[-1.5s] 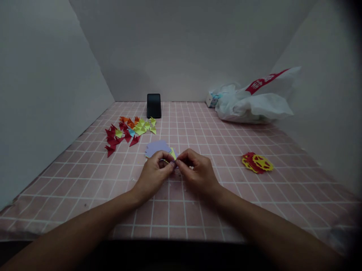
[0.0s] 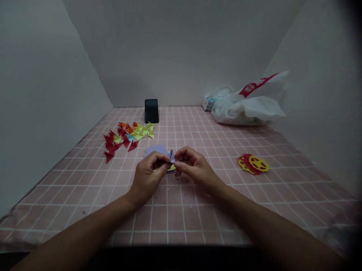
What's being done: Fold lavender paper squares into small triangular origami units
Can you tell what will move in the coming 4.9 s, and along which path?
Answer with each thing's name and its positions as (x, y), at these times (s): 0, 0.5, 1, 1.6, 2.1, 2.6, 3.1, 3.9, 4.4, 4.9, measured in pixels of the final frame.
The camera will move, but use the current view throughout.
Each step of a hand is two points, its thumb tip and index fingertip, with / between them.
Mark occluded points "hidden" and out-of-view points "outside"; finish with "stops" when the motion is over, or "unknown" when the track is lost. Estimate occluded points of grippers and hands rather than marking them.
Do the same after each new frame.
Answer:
folded lavender origami paper: (172, 158) (174, 159) (173, 159) (172, 160) (173, 162) (173, 166) (174, 168) (173, 170) (170, 168) (172, 164)
right hand: (173, 163)/(177, 159) (175, 161)/(179, 162) (174, 164)/(175, 163) (173, 166)/(175, 167) (174, 163)/(177, 164) (174, 164)/(177, 166) (173, 164)/(175, 168) (174, 166)/(173, 170) (171, 170)/(171, 171) (172, 166)/(175, 168)

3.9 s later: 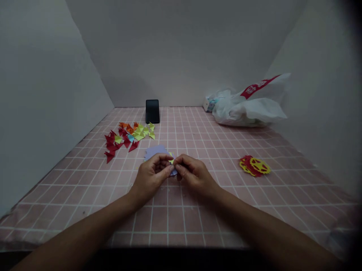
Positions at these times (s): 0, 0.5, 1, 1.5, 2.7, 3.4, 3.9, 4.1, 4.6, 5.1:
folded lavender origami paper: (174, 171) (171, 169) (173, 165) (171, 161) (173, 160) (172, 163) (171, 169) (172, 169) stops
left hand: (174, 167)/(173, 161) (171, 163)/(169, 162) (171, 163)/(172, 162) (172, 165)/(167, 158) (173, 166)/(170, 163) (172, 164)/(165, 160) (172, 163)/(169, 168) (173, 164)/(170, 169) stops
right hand: (175, 167)/(174, 171) (172, 171)/(172, 172) (173, 167)/(176, 169) (172, 167)/(177, 164) (174, 168)/(177, 164) (176, 161)/(178, 164) (173, 166)/(178, 171) (172, 167)/(178, 171) (175, 163)/(178, 171) (175, 165)/(177, 165)

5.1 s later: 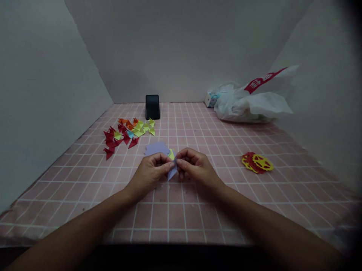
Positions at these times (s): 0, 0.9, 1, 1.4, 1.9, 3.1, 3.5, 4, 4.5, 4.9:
folded lavender origami paper: (173, 169) (172, 170) (172, 171) (172, 172) (172, 172) (173, 166) (175, 168) (176, 164) (178, 162) (175, 162)
left hand: (177, 163)/(171, 168) (174, 159)/(173, 166) (175, 161)/(173, 166) (175, 160)/(173, 166) (176, 162)/(173, 166) (179, 167)/(175, 164) (179, 169)/(175, 163) (175, 164)/(171, 162) (175, 165)/(179, 165) (170, 159)/(171, 162)
right hand: (175, 161)/(178, 162) (174, 163)/(179, 166) (174, 164)/(178, 167) (174, 163)/(178, 166) (174, 164)/(179, 167) (175, 162)/(179, 165) (175, 160)/(180, 164) (179, 155)/(184, 161) (178, 155)/(185, 159) (177, 154)/(181, 159)

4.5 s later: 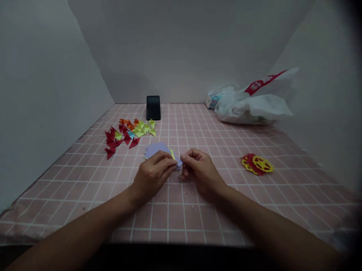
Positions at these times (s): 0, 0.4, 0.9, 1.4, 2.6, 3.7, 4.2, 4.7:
folded lavender origami paper: (179, 163) (176, 162) (175, 160) (174, 159) (174, 162) (174, 168) (176, 170) (178, 163)
left hand: (175, 166)/(179, 166) (170, 159)/(171, 162) (174, 160)/(172, 163) (174, 160)/(170, 164) (174, 162)/(171, 165) (175, 163)/(169, 166) (180, 167)/(176, 173) (180, 169)/(174, 179)
right hand: (179, 155)/(185, 160) (178, 155)/(181, 160) (180, 152)/(180, 162) (174, 161)/(176, 163) (175, 163)/(178, 167) (175, 160)/(179, 171) (176, 160)/(180, 168) (179, 156)/(182, 162)

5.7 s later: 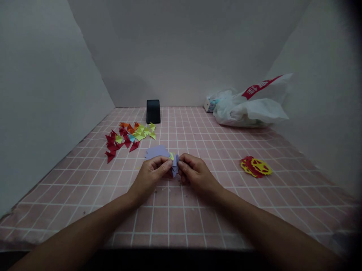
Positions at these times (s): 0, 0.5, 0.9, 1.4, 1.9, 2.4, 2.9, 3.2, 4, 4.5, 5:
folded lavender origami paper: (175, 166) (171, 173) (169, 166) (173, 167) (175, 170) (177, 168) (176, 169) (176, 170) (176, 169) (176, 168) (175, 171)
left hand: (173, 162)/(175, 167) (172, 163)/(171, 169) (169, 158)/(167, 166) (171, 161)/(171, 163) (172, 161)/(172, 165) (175, 165)/(173, 168) (176, 166)/(173, 171) (176, 166)/(172, 171) (176, 168)/(171, 172) (175, 165)/(171, 170) (172, 163)/(172, 168)
right hand: (176, 163)/(180, 171) (173, 169)/(177, 178) (170, 173)/(173, 171) (172, 167)/(176, 170) (173, 165)/(177, 173) (175, 164)/(179, 172) (175, 165)/(177, 175) (175, 165)/(177, 175) (174, 165)/(177, 175) (173, 166)/(177, 173) (173, 168)/(174, 176)

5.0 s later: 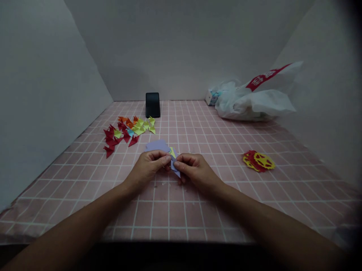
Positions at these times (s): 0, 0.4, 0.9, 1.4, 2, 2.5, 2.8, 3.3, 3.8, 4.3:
folded lavender origami paper: (175, 166) (174, 166) (175, 166) (174, 166) (174, 163) (173, 157) (173, 158) (175, 158) (175, 162) (177, 161)
left hand: (172, 158)/(172, 162) (172, 158)/(169, 164) (173, 157)/(171, 163) (173, 160)/(169, 166) (173, 158)/(169, 164) (174, 158)/(168, 163) (174, 160)/(168, 164) (173, 161)/(170, 160) (168, 165)/(173, 170) (176, 166)/(179, 160)
right hand: (173, 163)/(175, 170) (173, 163)/(175, 172) (173, 162)/(176, 170) (169, 167)/(174, 174) (174, 160)/(175, 167) (172, 163)/(173, 163) (174, 160)/(175, 161) (179, 160)/(180, 162) (182, 163)/(180, 164) (179, 160)/(181, 160)

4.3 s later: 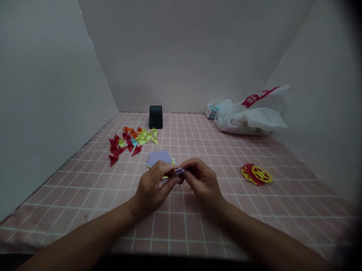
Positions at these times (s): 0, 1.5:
folded lavender origami paper: (179, 172) (175, 180)
left hand: (178, 177)/(181, 171) (177, 171)/(174, 175)
right hand: (181, 171)/(183, 171) (177, 173)/(180, 181)

